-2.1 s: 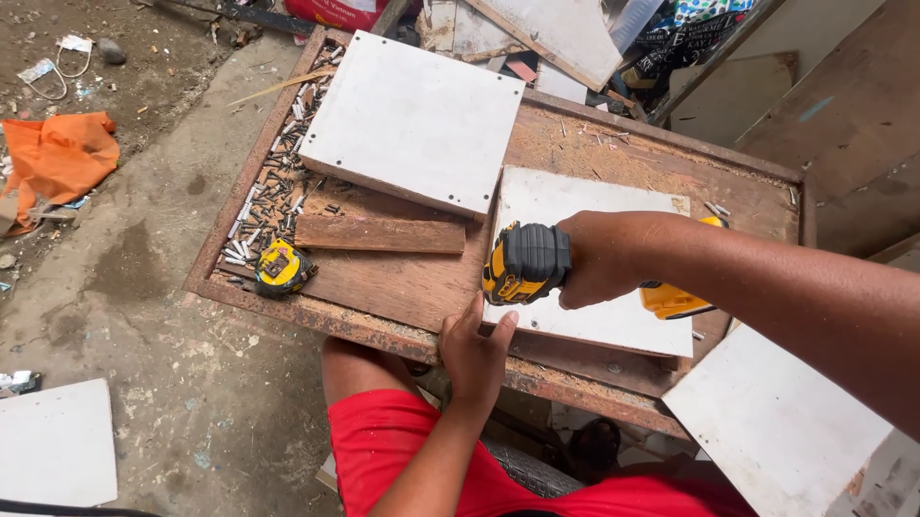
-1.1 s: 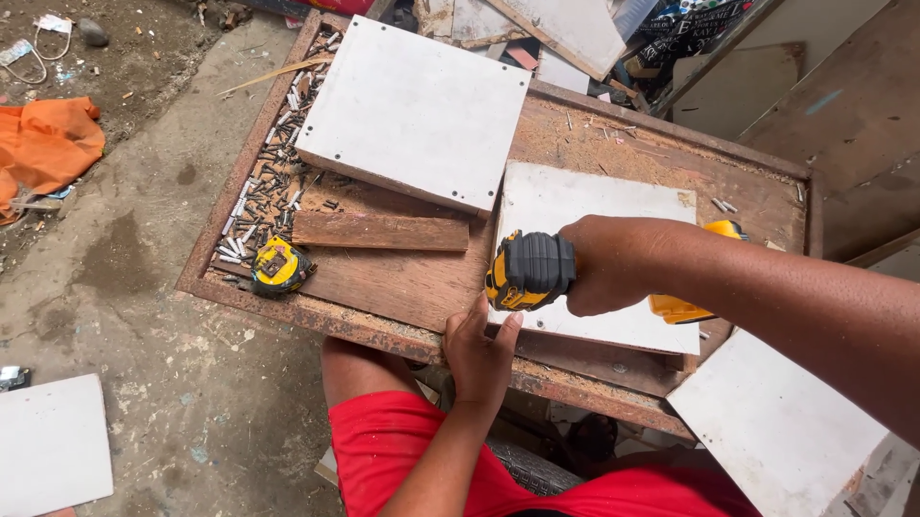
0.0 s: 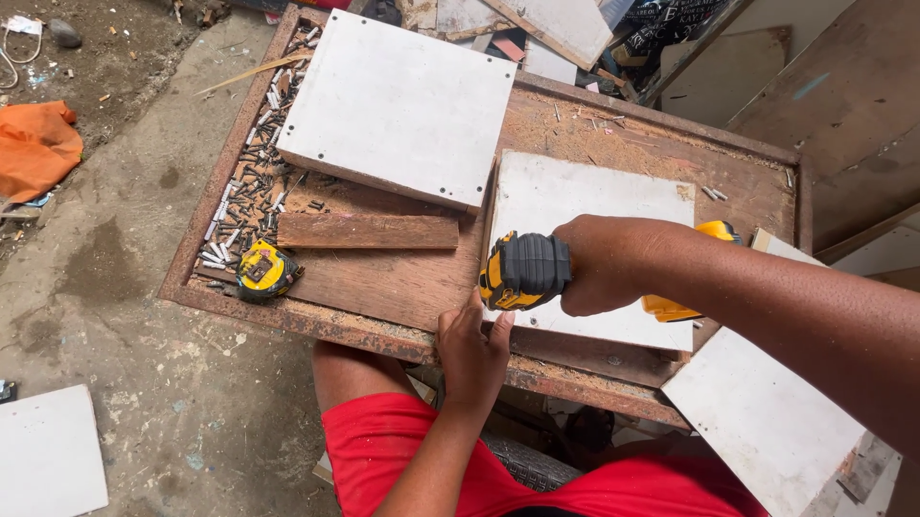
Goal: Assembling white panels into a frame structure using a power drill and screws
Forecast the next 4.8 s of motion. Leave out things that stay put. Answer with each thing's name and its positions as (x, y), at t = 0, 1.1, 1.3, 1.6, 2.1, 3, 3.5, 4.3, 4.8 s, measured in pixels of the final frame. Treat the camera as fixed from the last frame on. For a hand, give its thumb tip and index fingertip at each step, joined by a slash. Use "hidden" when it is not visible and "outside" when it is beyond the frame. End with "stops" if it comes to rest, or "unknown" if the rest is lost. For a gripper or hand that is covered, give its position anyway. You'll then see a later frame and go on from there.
yellow and black cordless drill: (542, 270) (532, 274) (532, 271) (530, 270) (524, 271) (801, 302) (768, 345) stops
left hand: (509, 316)/(480, 291) (505, 317)/(488, 292) (506, 314)/(479, 290) (513, 318)/(481, 292) (516, 317)/(486, 325) (513, 317)/(480, 301) (516, 322)/(482, 316) (490, 324)/(484, 334) (510, 342)/(487, 324)
right hand: (582, 303)/(566, 294) (576, 298)/(558, 289) (578, 301)/(559, 293) (578, 301)/(559, 297) (568, 291)/(554, 284) (765, 330)/(777, 294) (768, 381)/(787, 332) (648, 322)/(690, 299) (652, 332)/(689, 308)

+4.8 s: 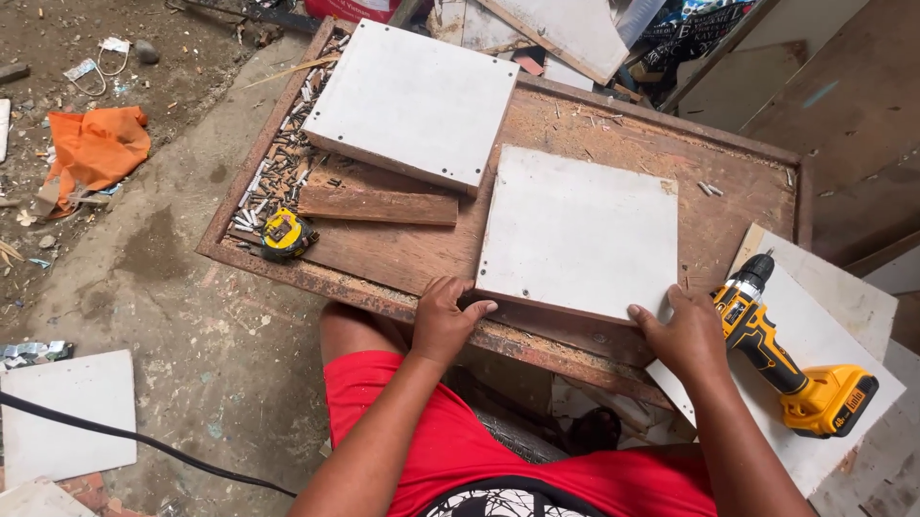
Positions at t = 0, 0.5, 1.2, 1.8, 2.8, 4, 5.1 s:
yellow and black cordless drill: (756, 337) (756, 337) (756, 337) (822, 319) (632, 294) (587, 275) (591, 273)
white square panel on partly built wooden frame: (581, 234) (569, 249) (575, 254) (599, 237) (616, 246) (610, 246) (609, 242)
left hand: (494, 305)/(473, 288) (445, 266)/(435, 231) (460, 275)/(460, 239) (509, 299)/(505, 259) (556, 152)/(558, 159) (572, 166)/(574, 163) (567, 162)/(571, 166)
right hand: (633, 307)/(673, 288) (622, 342)/(636, 349) (741, 359)/(776, 335) (770, 322)/(775, 342) (612, 322)/(595, 294) (596, 262)/(596, 260) (598, 261)/(590, 260)

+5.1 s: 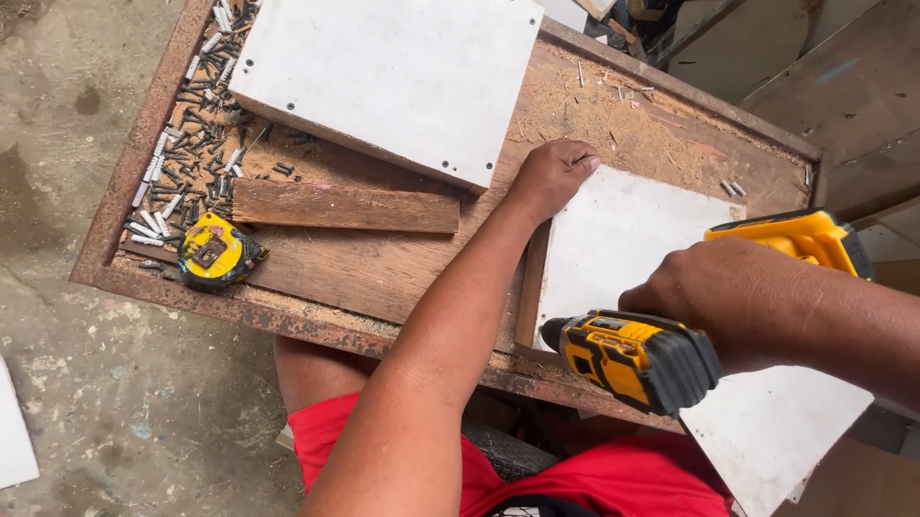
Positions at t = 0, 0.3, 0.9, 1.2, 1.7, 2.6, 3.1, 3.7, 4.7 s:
yellow and black cordless drill: (658, 353) (660, 356) (666, 358) (670, 359) (884, 393) (792, 414) (801, 418) (888, 503) (697, 379)
white square panel on partly built wooden frame: (638, 266) (638, 263) (640, 265) (643, 260) (641, 271) (665, 290) (667, 293) (666, 294) (653, 278)
left hand: (597, 160)/(598, 163) (597, 158)/(599, 160) (597, 159)/(600, 161) (598, 159)/(600, 158) (605, 167)/(603, 154) (542, 335)/(543, 334) (553, 341)/(551, 336) (547, 355)/(545, 327) (561, 368)/(541, 322)
right hand: (674, 345)/(658, 336) (669, 338)/(656, 327) (679, 345)/(650, 338) (679, 344)/(623, 333) (883, 344)/(834, 353) (775, 444)/(815, 412) (793, 450)/(829, 410) (875, 508)/(830, 463) (677, 422)/(672, 392)

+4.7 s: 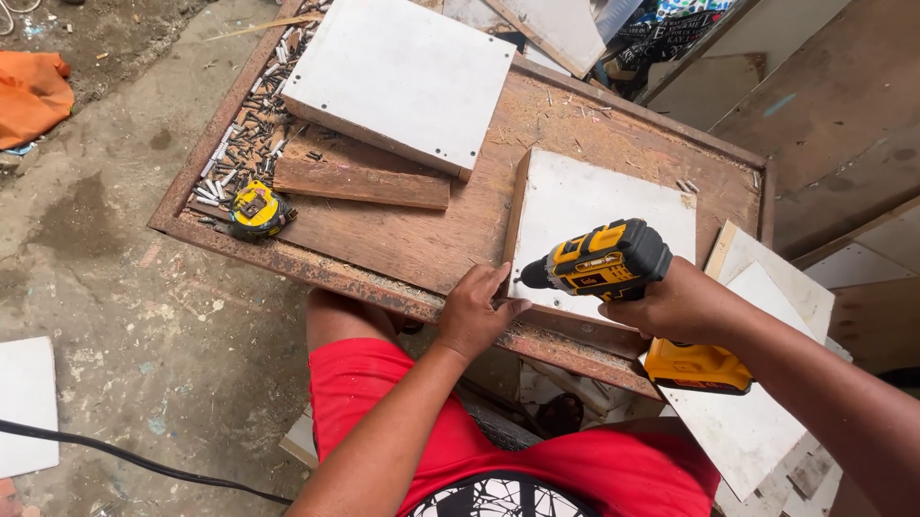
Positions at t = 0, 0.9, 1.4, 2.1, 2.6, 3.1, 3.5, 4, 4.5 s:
yellow and black cordless drill: (621, 276) (579, 250) (698, 291) (750, 331) (750, 339) stops
white square panel on partly built wooden frame: (605, 237) (604, 241) (608, 244) (620, 248) (614, 244) (610, 240) stops
left hand: (527, 305)/(510, 266) (527, 304)/(509, 267) (523, 294)/(519, 271) (500, 308)/(499, 271) (504, 304)/(502, 285) (529, 307)/(504, 255) (535, 306)/(534, 254) (515, 298)/(523, 248) (502, 299)/(522, 250)
right hand: (606, 310)/(605, 294) (615, 266)/(601, 256) (729, 319)/(699, 296) (751, 359)/(782, 324) (664, 339)/(677, 297) (660, 331)/(674, 291) (651, 330)/(673, 290) (667, 339)/(670, 293) (687, 343)/(672, 303)

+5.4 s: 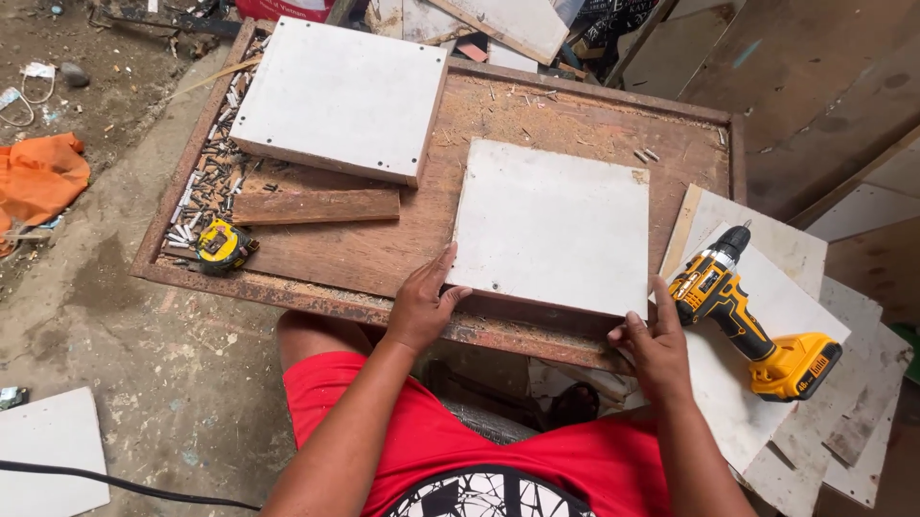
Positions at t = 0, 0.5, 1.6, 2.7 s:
left hand: (471, 290)/(455, 242) (469, 287)/(454, 241) (460, 297)/(454, 245) (209, 156)/(216, 159)
right hand: (633, 314)/(660, 282) (631, 314)/(643, 284) (632, 321)/(659, 286) (730, 322)/(747, 275)

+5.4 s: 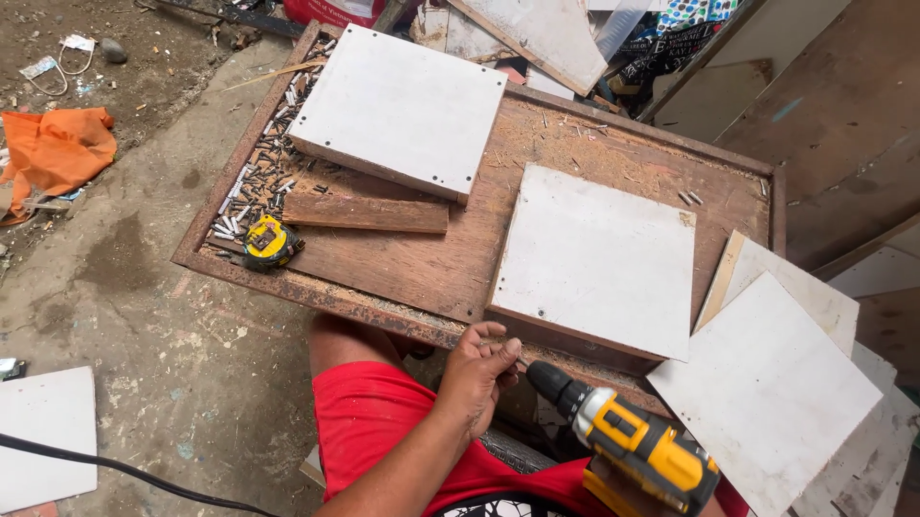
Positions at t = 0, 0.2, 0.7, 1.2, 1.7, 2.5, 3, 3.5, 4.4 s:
yellow and black cordless drill: hidden (667, 371) (655, 250) (582, 235) (569, 237) (562, 236) (565, 231) (568, 230) (560, 236)
small dark screw: (520, 362) (530, 295) (512, 244) (499, 278) (498, 283) hidden hidden hidden hidden
left hand: (519, 342)/(508, 335) (524, 289)/(527, 291) (505, 249)/(516, 249) (501, 275)/(508, 276) (499, 279)/(506, 282) (511, 302)/(494, 273) stops

